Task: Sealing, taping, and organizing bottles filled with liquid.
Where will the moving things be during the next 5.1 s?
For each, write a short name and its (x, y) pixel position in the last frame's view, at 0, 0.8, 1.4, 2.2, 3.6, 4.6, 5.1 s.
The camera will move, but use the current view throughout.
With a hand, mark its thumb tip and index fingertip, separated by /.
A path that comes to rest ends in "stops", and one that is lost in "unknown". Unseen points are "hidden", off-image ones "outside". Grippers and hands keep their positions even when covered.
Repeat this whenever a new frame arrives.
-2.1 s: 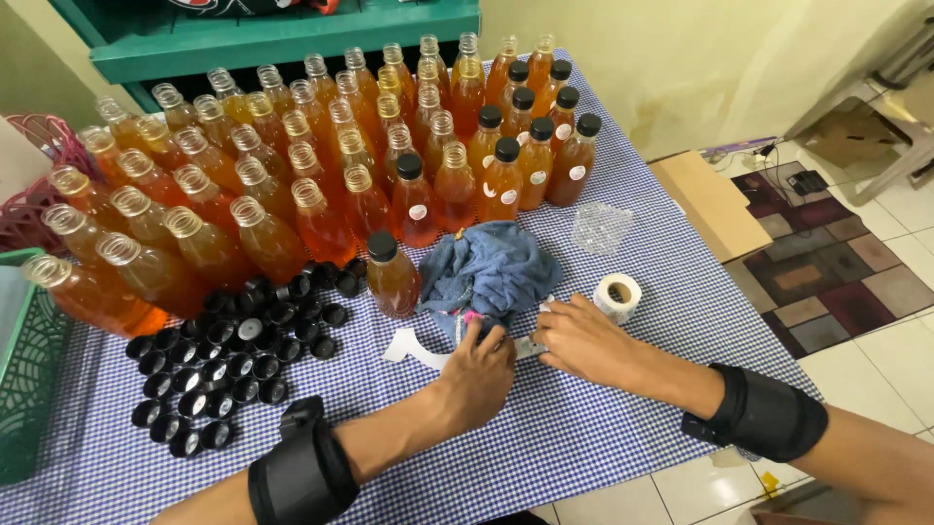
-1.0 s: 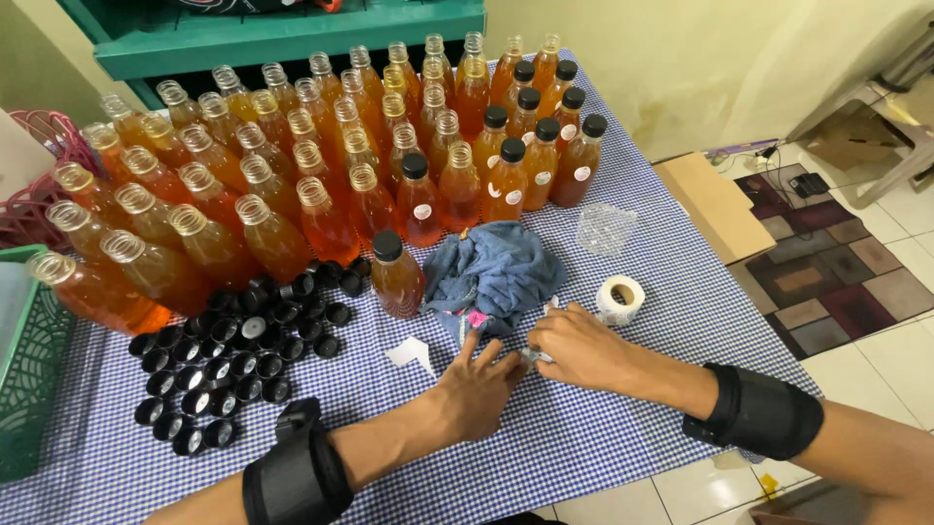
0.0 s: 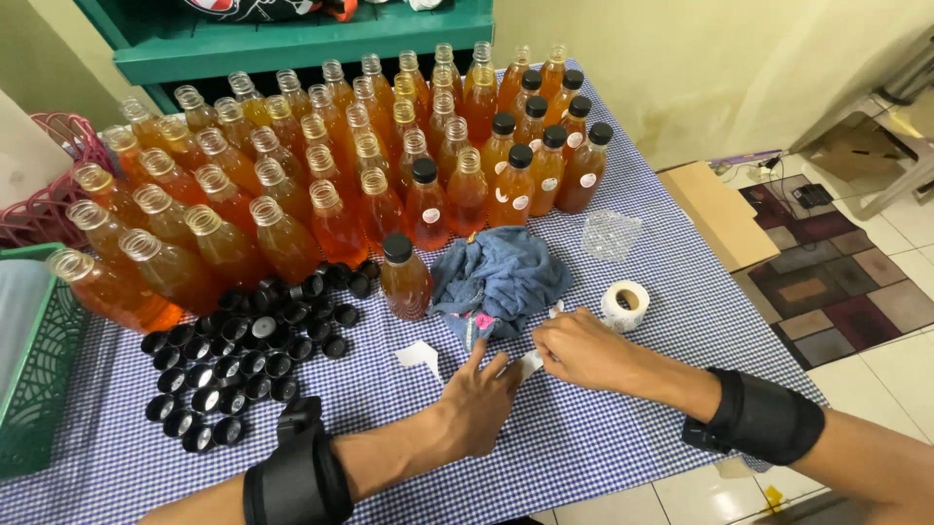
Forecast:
white sticker roll with trailing backing strip: (528, 365) (527, 366) (531, 360) (502, 364) stops
small round white sticker: hidden hidden (544, 326) (472, 314) (409, 305) (401, 294) (402, 293)
left hand: (484, 429)/(495, 391) (487, 438)/(490, 398) (496, 439)/(523, 374) (461, 314)/(457, 329) (406, 314)/(390, 310) (397, 307)/(382, 300) (395, 299)/(377, 259)
right hand: (544, 356)/(549, 352) (544, 363)/(548, 358) (550, 334)/(555, 328) (494, 324)/(486, 307) (424, 308)/(428, 295) (413, 301)/(427, 291) (422, 295)/(430, 273)

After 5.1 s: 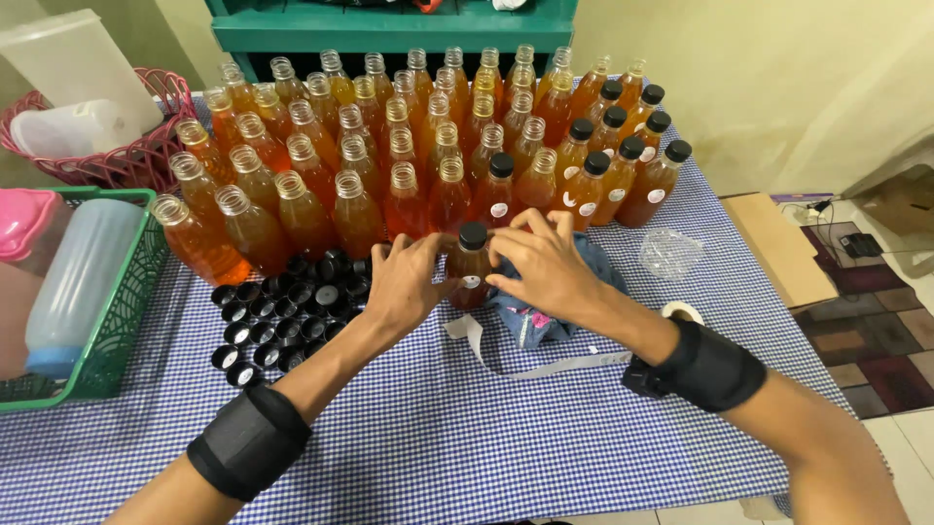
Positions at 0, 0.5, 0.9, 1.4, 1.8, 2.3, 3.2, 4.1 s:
crumpled blue cloth: (562, 290) (563, 289) (538, 286) stops
small round white sticker: (470, 281) (470, 281) (466, 279) (463, 278) (461, 276) (448, 268) hidden hidden
left hand: (460, 286)/(448, 245) (488, 252)/(475, 223) (477, 250)/(469, 226) (476, 248)/(471, 223) (475, 247)/(470, 222) (461, 247)/(471, 226) (461, 244)/(465, 237) (454, 251)/(476, 230)
right hand: (489, 285)/(501, 265) (518, 307)/(518, 293) (511, 259)/(518, 250) (495, 268)/(498, 242) (500, 267)/(498, 249) (504, 248)/(508, 236) (495, 252)/(497, 238) (499, 268)/(494, 250)

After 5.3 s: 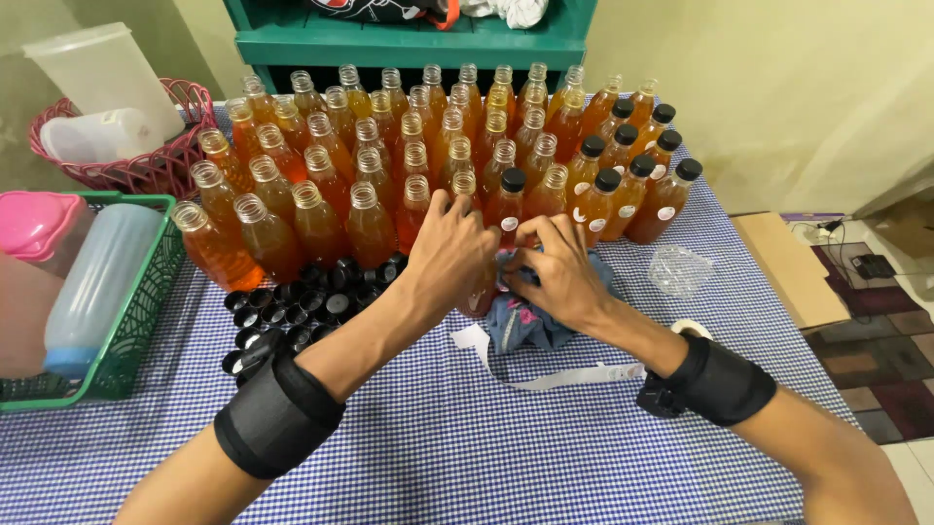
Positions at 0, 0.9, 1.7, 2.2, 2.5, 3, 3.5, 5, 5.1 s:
capped bottle of dark amber liquid: (479, 292) (476, 282) (476, 281) (476, 276) (475, 276) (477, 275) (474, 270) (608, 77) (606, 79)
small round white sticker: hidden (469, 283) (479, 284) (483, 285) (480, 285) (481, 285) (479, 280) (617, 82) (614, 83)
left hand: (478, 257)/(477, 244) (482, 245)/(473, 235) (490, 247)/(470, 231) (479, 253)/(473, 236) (478, 254)/(465, 237) (475, 253)/(467, 235) (456, 253)/(447, 241) (619, 49)/(594, 26) (615, 51)/(594, 32)
right hand: (510, 283)/(511, 267) (507, 285)/(509, 268) (504, 292)/(509, 275) (494, 294)/(495, 281) (504, 291)/(508, 281) (511, 289)/(509, 276) (495, 264)/(496, 229) (642, 52)/(662, 24) (639, 56)/(654, 28)

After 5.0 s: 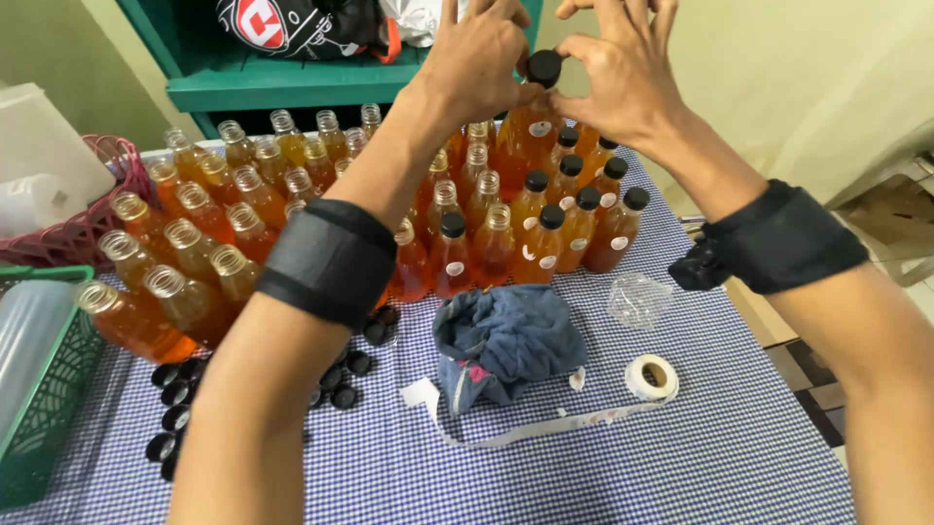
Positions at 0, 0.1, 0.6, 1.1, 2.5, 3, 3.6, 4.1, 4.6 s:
capped bottle of dark amber liquid: (530, 124) (532, 124) (523, 152) (511, 168) stops
bottle of orange liquid: hidden hidden hidden hidden hidden hidden hidden (515, 133) (522, 68)
small round white sticker: (540, 128) (541, 127) (527, 161) hidden hidden hidden hidden hidden hidden
left hand: (538, 96)/(511, 74) (538, 96)/(515, 77) (528, 133)/(508, 96) (510, 152)/(505, 132) (503, 110)/(495, 115) (509, 150)/(493, 113) (480, 126)/(469, 101) (474, 117)/(464, 94) (514, 82)/(496, 26)
right hand: (560, 98)/(576, 71) (562, 100)/(572, 73) (533, 135)/(549, 113) (529, 170)/(540, 146) (537, 115)/(523, 101) (516, 145)/(516, 118) (524, 131)/(516, 120) (531, 112)/(535, 89) (539, 20)/outside

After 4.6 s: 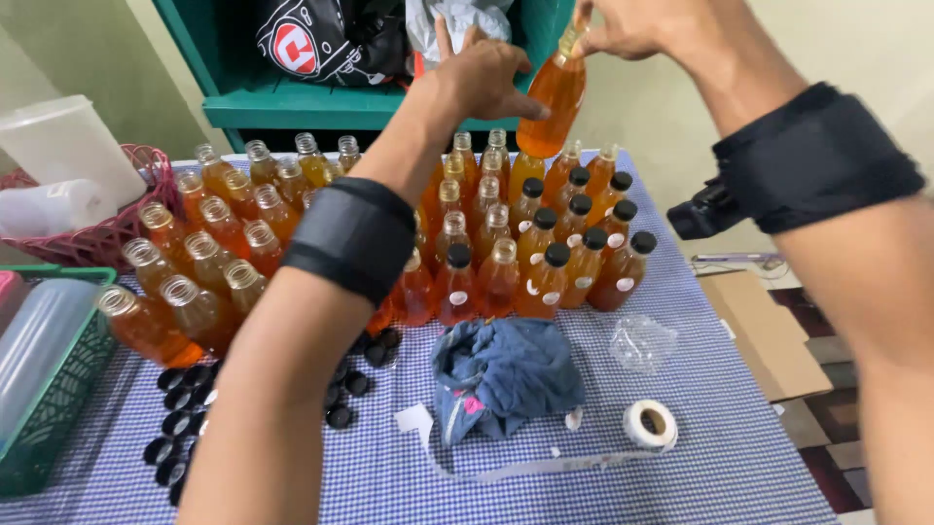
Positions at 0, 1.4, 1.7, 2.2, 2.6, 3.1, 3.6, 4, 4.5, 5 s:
bottle of orange liquid: (552, 102) (398, 376) (399, 366) (408, 363) stops
crumpled blue cloth: (506, 373) (506, 373) (506, 373) (511, 370) (521, 375) (556, 354) (622, 334) (615, 353) (608, 362) (608, 362)
left hand: (543, 119)/(529, 61) (399, 403)/(403, 340) (393, 390)/(391, 330) (378, 426)/(367, 378) (451, 427)/(455, 400) (525, 383)/(521, 366) (620, 353)/(616, 337) (584, 408)/(590, 391) (326, 488)/(326, 453) outside/(200, 475)
right hand: (573, 56)/(583, 19) (403, 375)/(406, 340) (461, 414)/(455, 358) (538, 405)/(516, 379) (542, 407)/(537, 362) (585, 382)/(583, 362) (668, 345)/(670, 330) (657, 398)/(651, 374) (522, 476)/(509, 412) (330, 497)/(301, 443)

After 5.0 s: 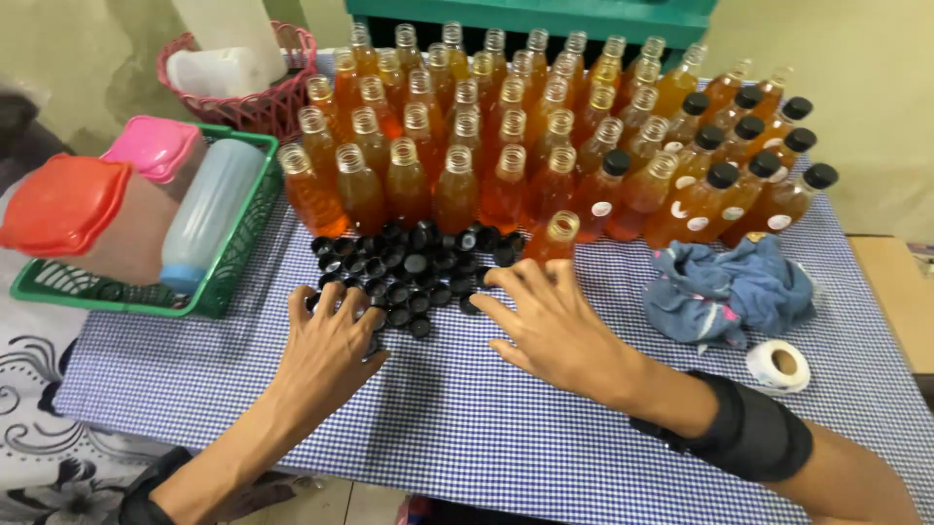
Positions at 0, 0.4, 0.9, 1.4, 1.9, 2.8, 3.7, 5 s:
bottle of orange liquid: (552, 244) (552, 244) (552, 244) (552, 244) (547, 260) stops
black bottle cap: hidden (369, 343) (380, 339) (539, 256) (603, 217) (566, 221) stops
left hand: (383, 355)/(375, 312) (371, 363)/(364, 319) (379, 356)/(372, 323) (534, 282)/(531, 231) (567, 242)/(567, 188) (545, 257)/(533, 235) stops
right hand: (495, 343)/(478, 292) (443, 350)/(435, 315) (451, 340)/(441, 304) (553, 286)/(551, 223) (605, 236)/(605, 191) (566, 240)/(565, 202) (564, 244)/(557, 206) (563, 239)/(574, 207)

